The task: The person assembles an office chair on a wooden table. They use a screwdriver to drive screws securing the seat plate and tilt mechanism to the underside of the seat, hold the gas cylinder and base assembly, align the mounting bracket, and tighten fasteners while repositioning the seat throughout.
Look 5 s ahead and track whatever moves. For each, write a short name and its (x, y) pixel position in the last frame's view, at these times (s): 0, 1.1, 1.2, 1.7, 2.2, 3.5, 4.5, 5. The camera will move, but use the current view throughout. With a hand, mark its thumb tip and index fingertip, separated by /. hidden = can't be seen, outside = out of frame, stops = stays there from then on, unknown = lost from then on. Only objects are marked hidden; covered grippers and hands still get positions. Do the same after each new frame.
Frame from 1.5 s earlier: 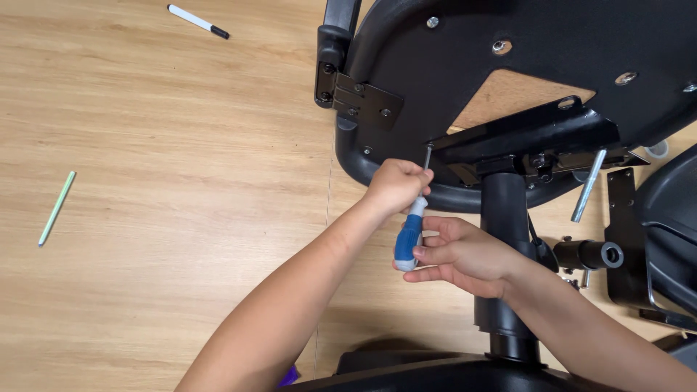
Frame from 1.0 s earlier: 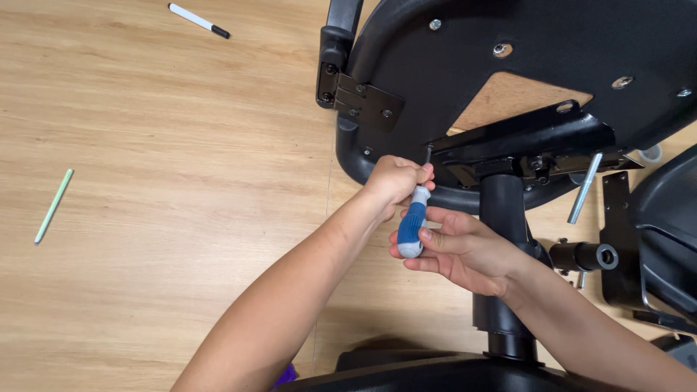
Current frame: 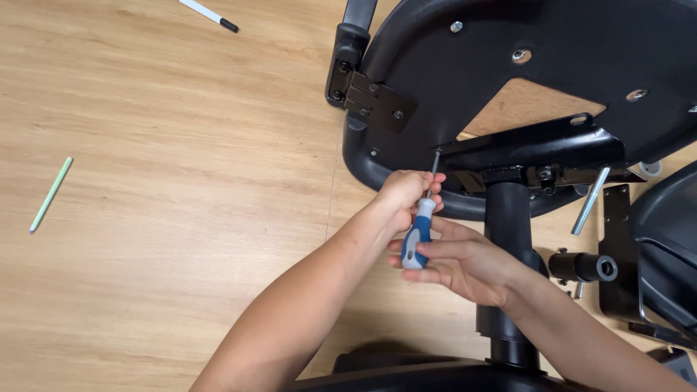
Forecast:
blue and grey screwdriver: (424, 216) (427, 223) (427, 221) (421, 225) (421, 227) (441, 234) (435, 235) (430, 236)
black chair seat with armrests: (528, 98) (528, 98) (528, 98) (522, 109) (520, 110) (540, 116) stops
wheeled chair base with gas cylinder and tilt plate: (510, 272) (515, 285) (513, 283) (516, 289) (515, 290) (520, 299) stops
small black screw: (438, 150) (438, 150) (438, 150) (438, 150) (438, 150) (447, 166) stops
left hand: (430, 174)/(441, 179) (446, 229)/(441, 246) (446, 227)/(441, 243) (438, 229)/(434, 247) (439, 230)/(436, 247) (456, 239)/(440, 241) (435, 237)/(441, 238) (419, 229)/(440, 238)
right hand: (423, 242)/(404, 220) (596, 145)/(607, 154) (591, 144)/(600, 157) (587, 144)/(601, 151) (578, 141)/(596, 148) (578, 141)/(601, 152) stops

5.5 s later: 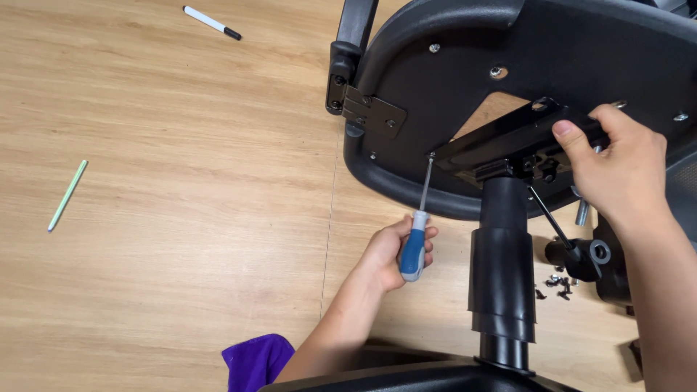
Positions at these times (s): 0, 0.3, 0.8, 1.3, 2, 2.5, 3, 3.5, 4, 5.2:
blue and grey screwdriver: (419, 222) (421, 224) (419, 223) (419, 223) (418, 223) (418, 225) (419, 218) (406, 210) stops
wheeled chair base with gas cylinder and tilt plate: (502, 274) (503, 276) (502, 275) (503, 277) (504, 276) (504, 277) (503, 274) (493, 262) (501, 264) (508, 266)
small black screw: (431, 156) (431, 158) (431, 155) (431, 157) (433, 155) (432, 156) (431, 152) (424, 144) (429, 145) (434, 148)
left hand: (409, 214)/(429, 222) (411, 217)/(430, 226) (408, 219)/(425, 220) (410, 208)/(419, 222) (409, 222)/(418, 221) (417, 220)/(417, 225) (430, 220)/(420, 218) (416, 213)/(407, 211) (406, 213)/(411, 215) (421, 204)/(417, 210)
right hand: (557, 127)/(582, 136) (559, 130)/(581, 138) (560, 128)/(580, 137) (560, 131)/(580, 141) (563, 129)/(582, 137) (559, 130)/(579, 136) (560, 127)/(578, 129) (554, 115)/(569, 115) (543, 126)/(576, 112) (552, 128)/(580, 123)

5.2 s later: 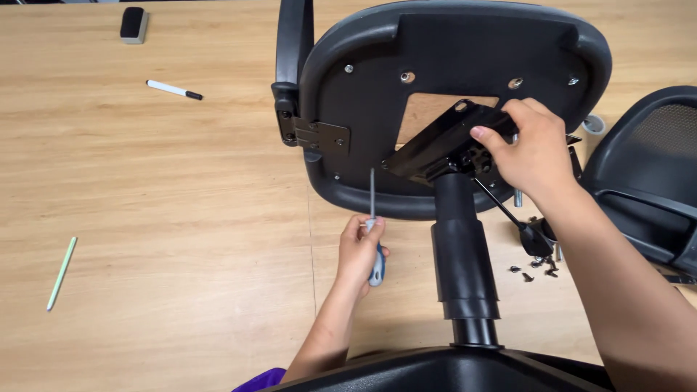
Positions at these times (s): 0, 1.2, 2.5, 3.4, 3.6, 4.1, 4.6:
black chair seat with armrests: (449, 114) (426, 118) (429, 119) stops

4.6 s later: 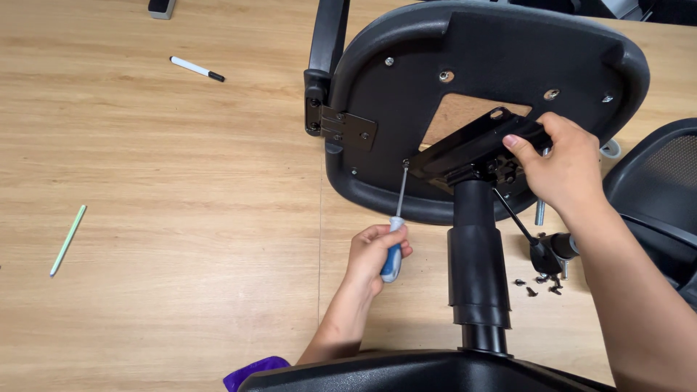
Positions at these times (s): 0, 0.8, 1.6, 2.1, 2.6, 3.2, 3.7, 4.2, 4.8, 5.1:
blue and grey screwdriver: (395, 226) (397, 228) (389, 239) (388, 242) (385, 245) (373, 268) (356, 259) (372, 276) (373, 294) (370, 286)
black chair seat with armrests: (482, 115) (483, 117) (461, 87) stops
wheeled chair base with gas cylinder and tilt plate: (478, 269) (478, 272) (463, 280) (460, 280) (458, 279) (454, 279) (444, 271) (435, 288) stops
long silver bolt: (541, 201) (541, 201) (541, 201) (541, 201) (541, 201) (541, 201) (541, 201) (442, 192) (449, 154) (447, 152)
small black screw: (405, 163) (405, 165) (392, 195) (390, 195) (389, 194) (384, 268) (384, 268) (384, 268) (383, 280) (373, 240)
left hand: (401, 226)/(401, 228) (392, 219)/(402, 225) (380, 230)/(398, 232) (381, 231)/(398, 235) (379, 232)/(394, 240) (368, 258)/(383, 260) (372, 255)/(360, 247) (387, 276)/(384, 269) (397, 307)/(383, 287) (383, 283)/(377, 286)
right hand: (505, 141)/(526, 139) (505, 143)/(528, 142) (468, 165)/(482, 158) (465, 164)/(482, 159) (464, 164)/(478, 161) (458, 168)/(474, 163) (444, 171)/(454, 167) (445, 155)/(440, 159) (462, 125)/(459, 128) (458, 122)/(461, 123)

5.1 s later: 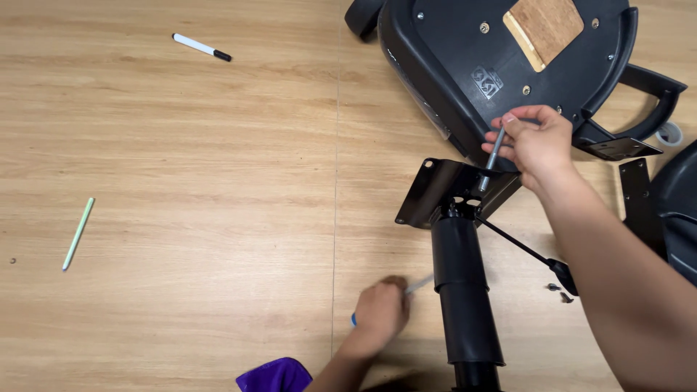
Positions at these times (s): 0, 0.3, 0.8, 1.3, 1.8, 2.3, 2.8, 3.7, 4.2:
blue and grey screwdriver: (394, 296) (367, 228) (382, 225) (358, 248) (408, 236) (688, 267) (612, 263) (601, 295) (529, 293)
long silver bolt: (493, 155) (506, 124) (430, 231) (424, 269) (522, 280) outside outside (636, 328) (622, 333)
small black screw: (403, 269) (391, 220) (415, 221) (424, 261) hidden hidden hidden hidden hidden
left hand: (408, 294)/(402, 296) (391, 226)/(389, 219) (418, 226)/(412, 219) (390, 258)/(391, 234) (434, 251)/(433, 228) outside/(679, 269) (630, 285)/(613, 253) (616, 304)/(594, 289) (547, 306)/(521, 283)
right hand: (508, 115)/(510, 115) (532, 89)/(527, 94) (409, 201)/(414, 199) (410, 234)/(401, 227) (499, 220)/(493, 217) outside (663, 291)/(661, 295) (590, 292)/(593, 285) (577, 296)/(586, 284)

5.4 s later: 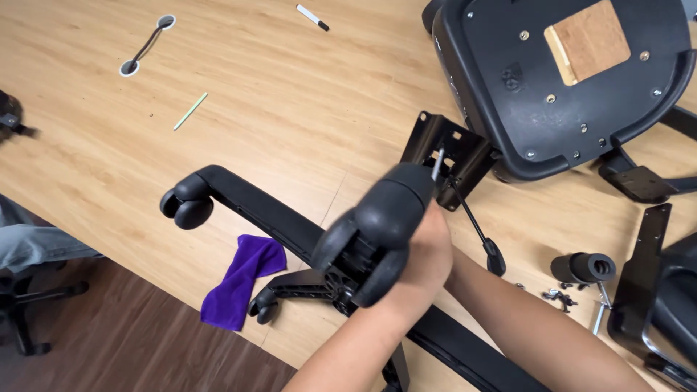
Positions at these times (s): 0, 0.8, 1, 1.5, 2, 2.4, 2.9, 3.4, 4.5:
blue and grey screwdriver: (436, 172) (311, 160) (312, 153) (306, 206) (295, 207) (365, 193) (447, 195) (507, 165) (506, 132)
black chair seat with armrests: (566, 68) (566, 68) (566, 68) (566, 68) (566, 68) (566, 68) (566, 68) (566, 68) (558, 109)
wheeled chair base with gas cylinder and tilt plate: (397, 234) (335, 122) (323, 110) (304, 137) (297, 107) (287, 96) (310, 101) (295, 94) (233, 121)
left hand: (418, 189)/(407, 175) (346, 165)/(310, 153) (338, 153)/(310, 148) (319, 196)/(303, 193) (303, 189)/(300, 184) (360, 177)/(369, 174) (405, 111)/(385, 114) (355, 123)/(348, 101) (322, 144)/(306, 114)
right hand: (389, 205)/(387, 188) (338, 95)/(359, 70) (316, 101)/(341, 62) (301, 127)/(305, 107) (320, 132)/(341, 96) (356, 185)/(359, 176) (433, 205)/(443, 185) (493, 172)/(503, 155) (498, 138)/(513, 120)

